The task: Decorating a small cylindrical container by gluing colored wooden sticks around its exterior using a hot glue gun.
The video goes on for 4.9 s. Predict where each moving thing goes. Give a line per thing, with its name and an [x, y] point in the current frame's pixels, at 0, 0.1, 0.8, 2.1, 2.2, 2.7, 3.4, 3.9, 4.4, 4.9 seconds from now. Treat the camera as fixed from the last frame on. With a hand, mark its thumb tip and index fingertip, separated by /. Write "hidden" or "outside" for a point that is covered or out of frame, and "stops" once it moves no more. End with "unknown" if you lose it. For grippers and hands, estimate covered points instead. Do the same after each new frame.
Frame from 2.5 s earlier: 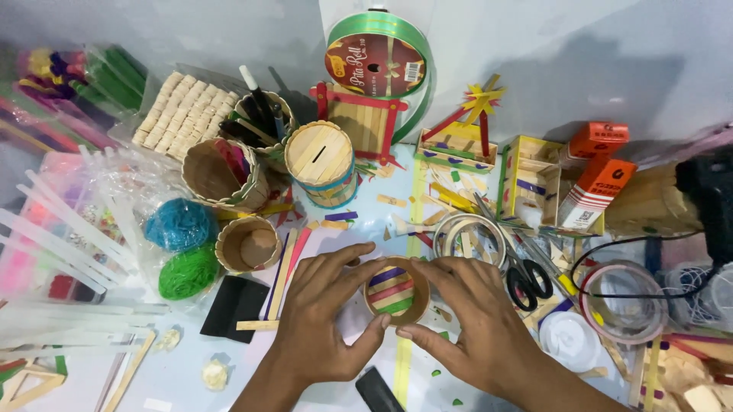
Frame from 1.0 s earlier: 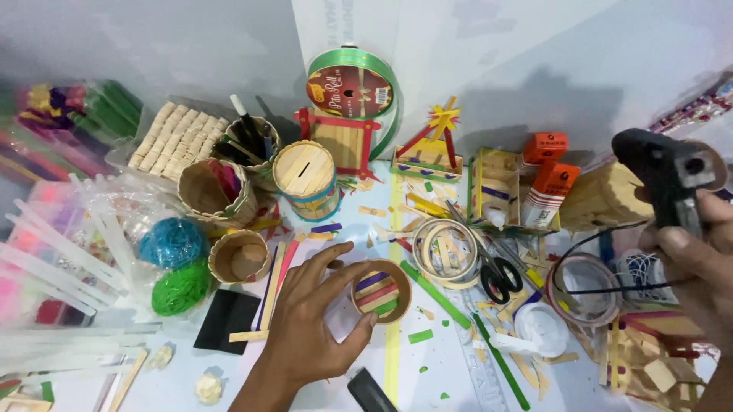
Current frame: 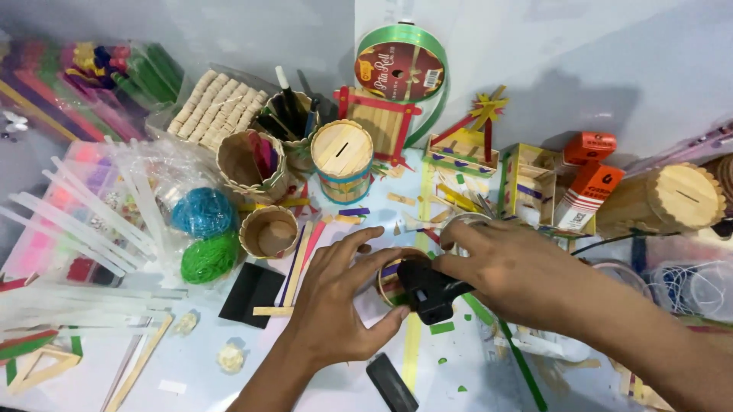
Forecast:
black hot glue gun: [431, 288] [418, 287] [400, 282] [404, 284] [404, 283] [405, 284] [425, 274] [410, 291] [421, 280] [413, 281]
right hand: [471, 272]/[439, 262] [454, 270]/[424, 260] [440, 270]/[420, 263] [430, 281]/[416, 269] [430, 281]/[414, 267] [430, 278]/[419, 268] [462, 283]/[433, 262] [456, 267]/[428, 266] [483, 258]/[432, 263] [477, 263]/[433, 261]

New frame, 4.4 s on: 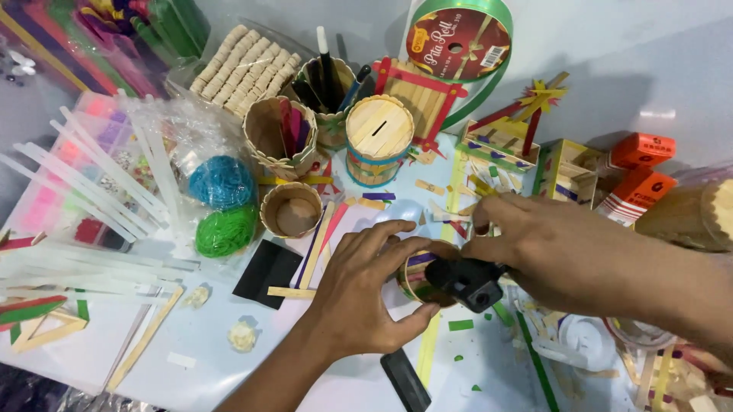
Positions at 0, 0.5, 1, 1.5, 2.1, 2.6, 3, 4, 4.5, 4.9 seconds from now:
paper cup with green and yellow sticks: [421, 275] [420, 273] [418, 274] [422, 275] [436, 275] [438, 278] [438, 278] [441, 277] stops
black hot glue gun: [466, 282] [455, 282] [438, 281] [433, 282] [499, 250] [505, 258] [500, 264] [500, 268] [517, 243] [526, 242]
left hand: [434, 309]/[433, 243] [436, 309]/[436, 242] [430, 310]/[434, 243] [434, 314]/[433, 243] [441, 308]/[442, 242] [438, 309]/[444, 243] [440, 309]/[440, 243] [439, 310]/[438, 243] [444, 317]/[439, 225] [448, 316]/[440, 223]
right hand: [518, 259]/[463, 259] [511, 263]/[463, 257] [482, 264]/[445, 252] [467, 271]/[451, 263] [518, 274]/[512, 271] [515, 288]/[506, 283] [516, 292]/[502, 285] [511, 299]/[491, 285] [535, 277]/[518, 277] [519, 282]/[513, 247]

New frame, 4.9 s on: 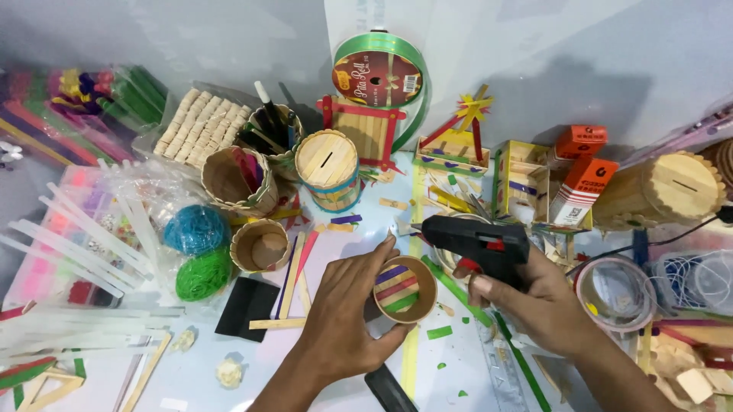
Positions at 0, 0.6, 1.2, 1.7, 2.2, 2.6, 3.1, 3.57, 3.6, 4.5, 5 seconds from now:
paper cup with green and yellow sticks: [403, 290] [406, 292] [408, 293] [413, 293] [420, 290] [437, 288] [404, 261] [399, 257] [400, 257] [392, 252] [391, 251]
black hot glue gun: [481, 243] [476, 236] [465, 232] [466, 238] [470, 236] [482, 240] [544, 248] [470, 296] [466, 294] [441, 280] [438, 267]
left hand: [414, 325]/[391, 238] [416, 324]/[380, 245] [418, 326]/[377, 251] [417, 326]/[391, 258] [425, 340]/[382, 244] [419, 322]/[396, 232] [393, 303]/[351, 219] [395, 300]/[342, 220] [395, 300]/[343, 220] [388, 296]/[339, 222] [387, 294]/[338, 222]
right hand: [479, 283]/[472, 249] [452, 268]/[449, 235] [447, 260]/[437, 232] [448, 265]/[441, 282] [436, 284]/[438, 239] [439, 285]/[450, 232] [517, 277]/[508, 255] [462, 326]/[468, 313] [459, 323]/[462, 308] [433, 306]/[438, 304] [440, 301]/[444, 307]

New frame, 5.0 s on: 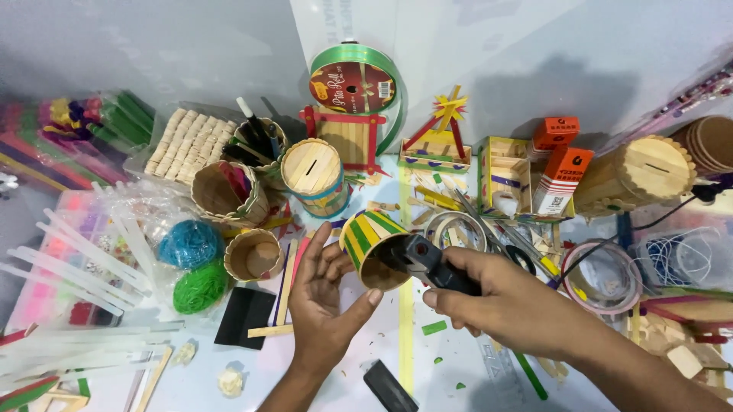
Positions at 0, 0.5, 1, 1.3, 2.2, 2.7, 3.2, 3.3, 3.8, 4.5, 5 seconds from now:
paper cup with green and yellow sticks: [378, 248] [376, 247] [376, 246] [373, 246] [369, 246] [355, 235] [365, 241] stops
black hot glue gun: [424, 260] [403, 257] [400, 258] [402, 255] [423, 238] [411, 228] [408, 224] [409, 232] [404, 247] [385, 251] [379, 252]
left hand: [376, 289]/[326, 224] [378, 290]/[328, 225] [379, 290]/[328, 225] [375, 289]/[326, 225] [372, 285]/[323, 224] [342, 266]/[325, 226] [360, 276]/[317, 225] [369, 278]/[317, 226] stops
right hand: [427, 292]/[432, 298] [405, 288]/[411, 300] [394, 289]/[385, 282] [398, 285]/[393, 281] [424, 276]/[428, 285] [411, 262]/[441, 282] [409, 257]/[441, 279] [412, 264]/[441, 282] [403, 273]/[411, 283] [383, 273]/[409, 275] [377, 274]/[411, 274]

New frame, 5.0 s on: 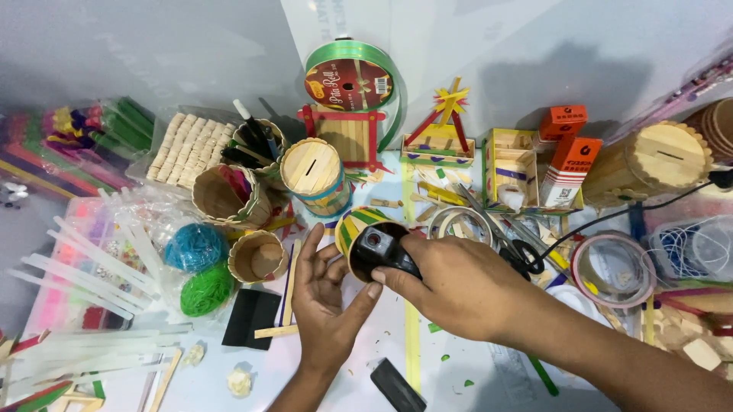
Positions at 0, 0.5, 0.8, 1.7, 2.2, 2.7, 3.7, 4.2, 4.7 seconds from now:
black hot glue gun: [381, 252] [384, 246] [391, 243] [377, 248] [377, 248] [396, 238] [485, 277] [489, 281] [471, 281]
left hand: [375, 283]/[320, 226] [372, 281]/[315, 226] [372, 282]/[314, 226] [370, 281]/[313, 225] [370, 282]/[312, 226] [367, 281]/[306, 226] [372, 289]/[298, 228] [373, 289]/[300, 227] [370, 290]/[307, 227]
right hand: [380, 275]/[415, 273] [385, 271]/[415, 271] [388, 267]/[415, 276] [375, 271]/[411, 269] [377, 271]/[411, 266] [392, 266]/[425, 271] [487, 305]/[465, 287] [486, 304]/[462, 278] [469, 309]/[461, 299]

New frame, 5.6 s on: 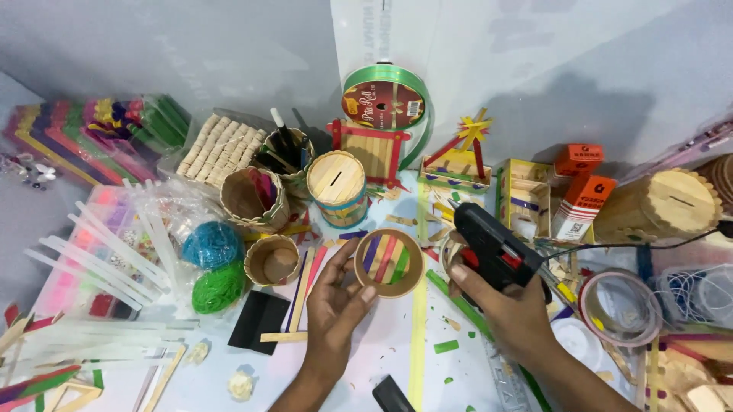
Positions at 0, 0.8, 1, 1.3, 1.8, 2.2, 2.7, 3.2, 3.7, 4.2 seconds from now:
paper cup with green and yellow sticks: [387, 263] [397, 265] [395, 264] [392, 264] [392, 263] [398, 260] [397, 259] [398, 255] stops
black hot glue gun: [497, 247] [475, 234] [475, 233] [468, 239] [467, 244] [472, 243] [469, 247] [471, 242] [470, 246] [475, 251]
left hand: [373, 290]/[357, 239] [395, 300]/[352, 236] [396, 301]/[351, 235] [397, 301]/[353, 237] [398, 300]/[354, 237] [373, 283]/[354, 236] stops
right hand: [454, 268]/[454, 245] [437, 259]/[436, 248] [435, 257]/[436, 245] [430, 261]/[442, 239] [428, 265]/[435, 239] [433, 266]/[441, 242] [432, 270]/[436, 237] [434, 265]/[447, 236] [426, 277]/[433, 234] [422, 279]/[434, 266]

